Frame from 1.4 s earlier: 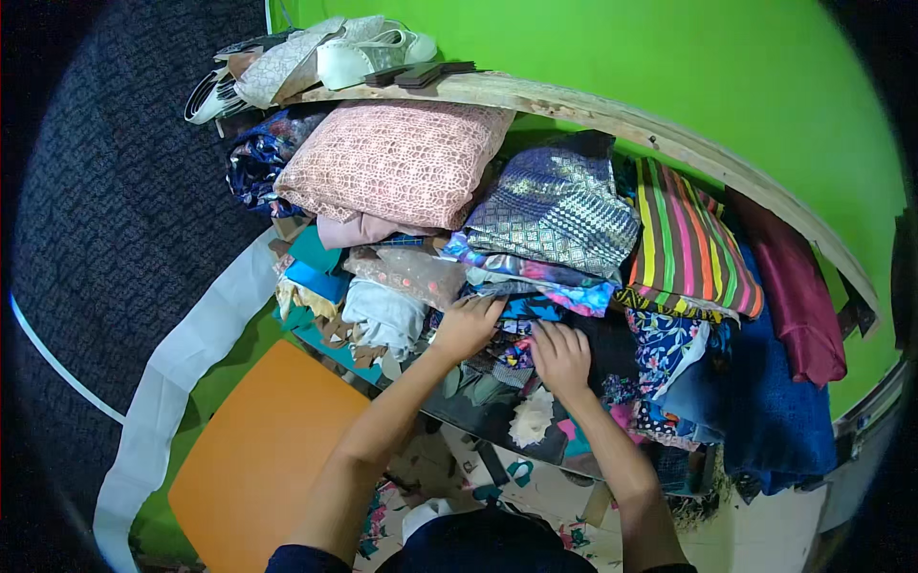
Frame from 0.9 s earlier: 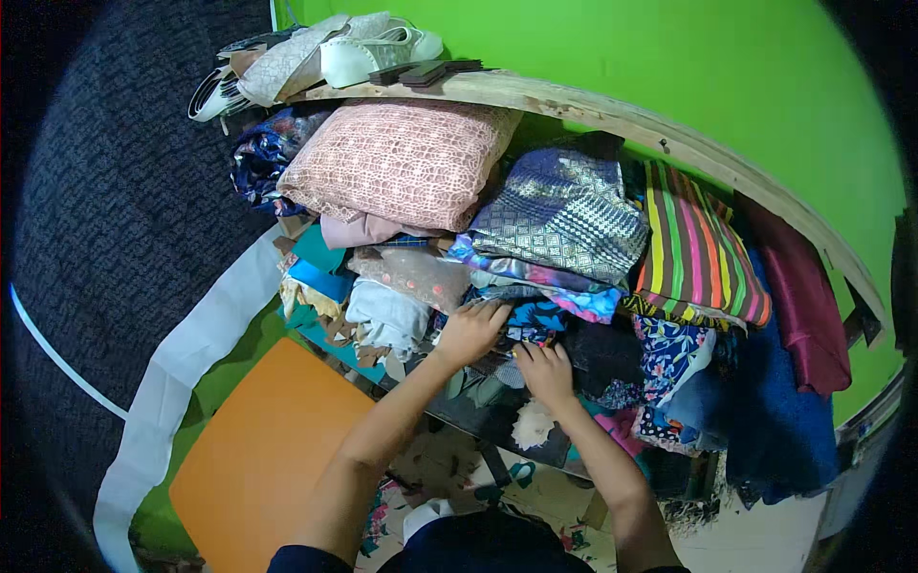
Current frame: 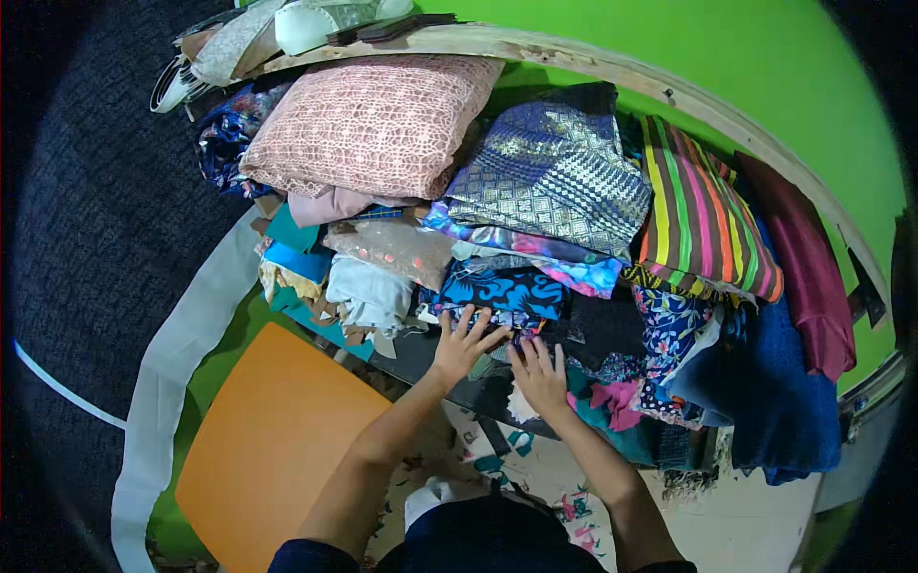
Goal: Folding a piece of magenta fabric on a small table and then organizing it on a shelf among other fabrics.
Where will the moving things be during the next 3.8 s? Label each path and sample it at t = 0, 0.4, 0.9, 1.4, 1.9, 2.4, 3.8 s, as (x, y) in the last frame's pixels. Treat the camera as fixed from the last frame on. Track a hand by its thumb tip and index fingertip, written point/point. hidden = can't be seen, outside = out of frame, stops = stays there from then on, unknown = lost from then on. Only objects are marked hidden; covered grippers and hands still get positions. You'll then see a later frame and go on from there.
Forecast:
left hand: (482, 341)/(507, 327) (485, 336)/(509, 320) (484, 346)/(511, 336) (499, 332)/(519, 311) (495, 331)/(519, 309) (501, 360)/(521, 334) (441, 471)/(441, 443)
right hand: (518, 366)/(510, 346) (520, 346)/(511, 331) (519, 356)/(515, 345) (522, 347)/(517, 330) (519, 339)/(509, 319) (517, 360)/(517, 346) (448, 462)/(449, 453)

